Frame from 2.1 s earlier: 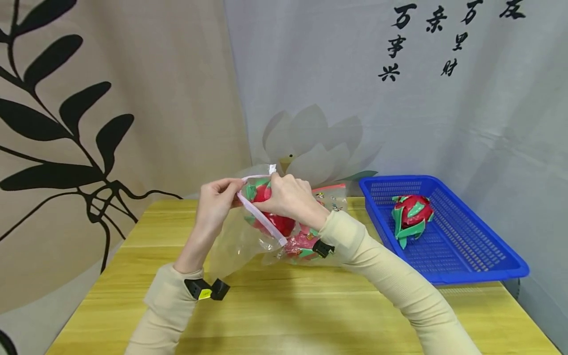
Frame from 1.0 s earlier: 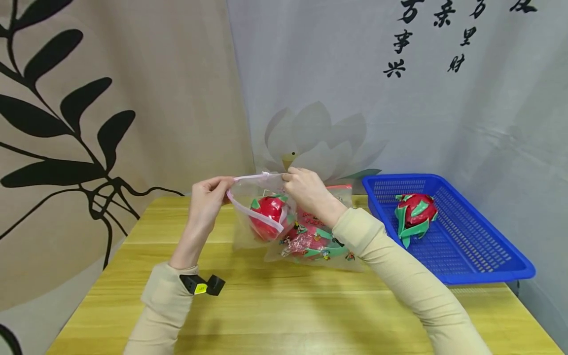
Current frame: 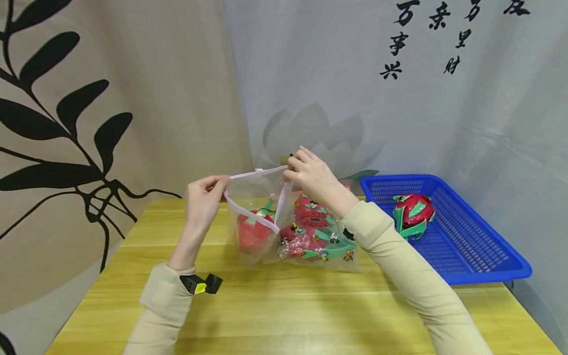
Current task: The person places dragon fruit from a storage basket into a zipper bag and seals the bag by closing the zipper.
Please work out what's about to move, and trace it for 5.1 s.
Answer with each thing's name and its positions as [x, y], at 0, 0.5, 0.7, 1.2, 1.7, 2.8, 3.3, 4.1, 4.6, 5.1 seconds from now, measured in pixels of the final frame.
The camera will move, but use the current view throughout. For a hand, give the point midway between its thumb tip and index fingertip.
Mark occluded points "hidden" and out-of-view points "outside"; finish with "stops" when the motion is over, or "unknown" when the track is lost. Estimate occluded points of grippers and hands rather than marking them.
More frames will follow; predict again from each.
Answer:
clear bag with pale pink zipper: [256, 215] [248, 228] [247, 228] [248, 229] [248, 225] [253, 225] stops
red toy dragon fruit: [255, 230] [240, 247] [239, 248] [245, 251] [244, 248] [249, 250] stops
red toy dragon fruit with long green leaves: [414, 214] [414, 214] [414, 214] [414, 214] [414, 214] [414, 214] [414, 214] [409, 214] [416, 198] [383, 168]
left hand: [226, 178] [224, 187] [217, 186] [213, 186] [211, 182] [221, 190] stops
right hand: [286, 180] [281, 200] [276, 201] [274, 201] [278, 199] [298, 185] [397, 178] [409, 198] [414, 180] [379, 151]

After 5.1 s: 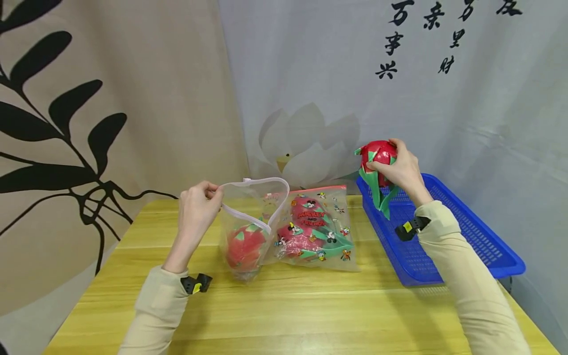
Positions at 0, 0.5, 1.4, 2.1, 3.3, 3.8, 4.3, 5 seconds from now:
clear bag with pale pink zipper: [250, 227] [249, 227] [252, 234] [251, 239] [250, 240] [250, 241] [252, 238] [255, 236]
red toy dragon fruit with long green leaves: [379, 166] [341, 162] [295, 172] [265, 200] [260, 208] [260, 206] [261, 215] [267, 219]
left hand: [215, 190] [215, 190] [216, 195] [213, 193] [221, 195] [227, 205] [224, 202] [220, 201]
right hand: [375, 150] [337, 150] [280, 156] [250, 190] [249, 202] [249, 194] [251, 197] [287, 193]

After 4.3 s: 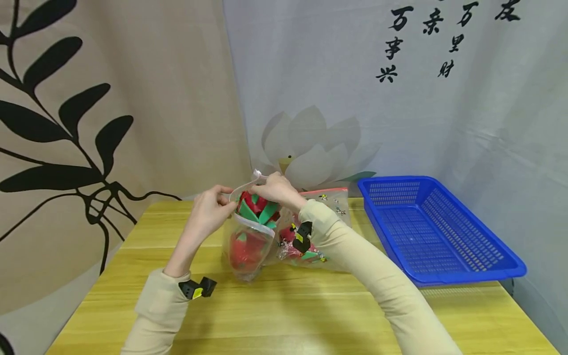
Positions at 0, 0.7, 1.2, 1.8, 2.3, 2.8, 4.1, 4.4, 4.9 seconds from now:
clear bag with pale pink zipper: [252, 233] [256, 231] [248, 233] [251, 232] [250, 235] [246, 235] [242, 223] [227, 222] [227, 223]
red toy dragon fruit: [248, 250] [248, 250] [237, 256] [241, 256] [237, 256] [230, 253] [218, 240] stops
red toy dragon fruit with long green leaves: [259, 208] [265, 211] [263, 219] [263, 218] [263, 220] [262, 222] stops
left hand: [227, 198] [222, 196] [215, 195] [228, 238] [223, 238] [208, 230] [204, 188] [274, 185] [272, 185]
right hand: [252, 193] [287, 191] [274, 195] [270, 197] [263, 177] [266, 183] [274, 184] stops

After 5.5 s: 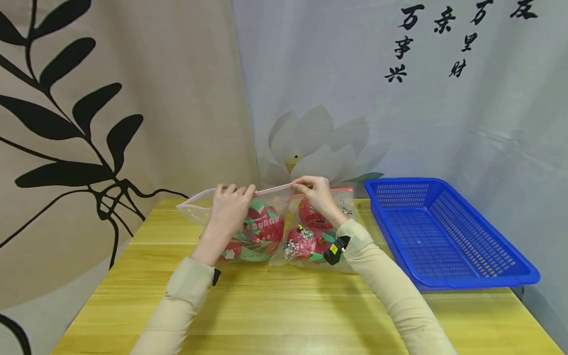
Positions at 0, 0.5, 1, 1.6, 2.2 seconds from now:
left hand: [246, 193] [217, 196] [186, 201] [215, 219] [216, 217]

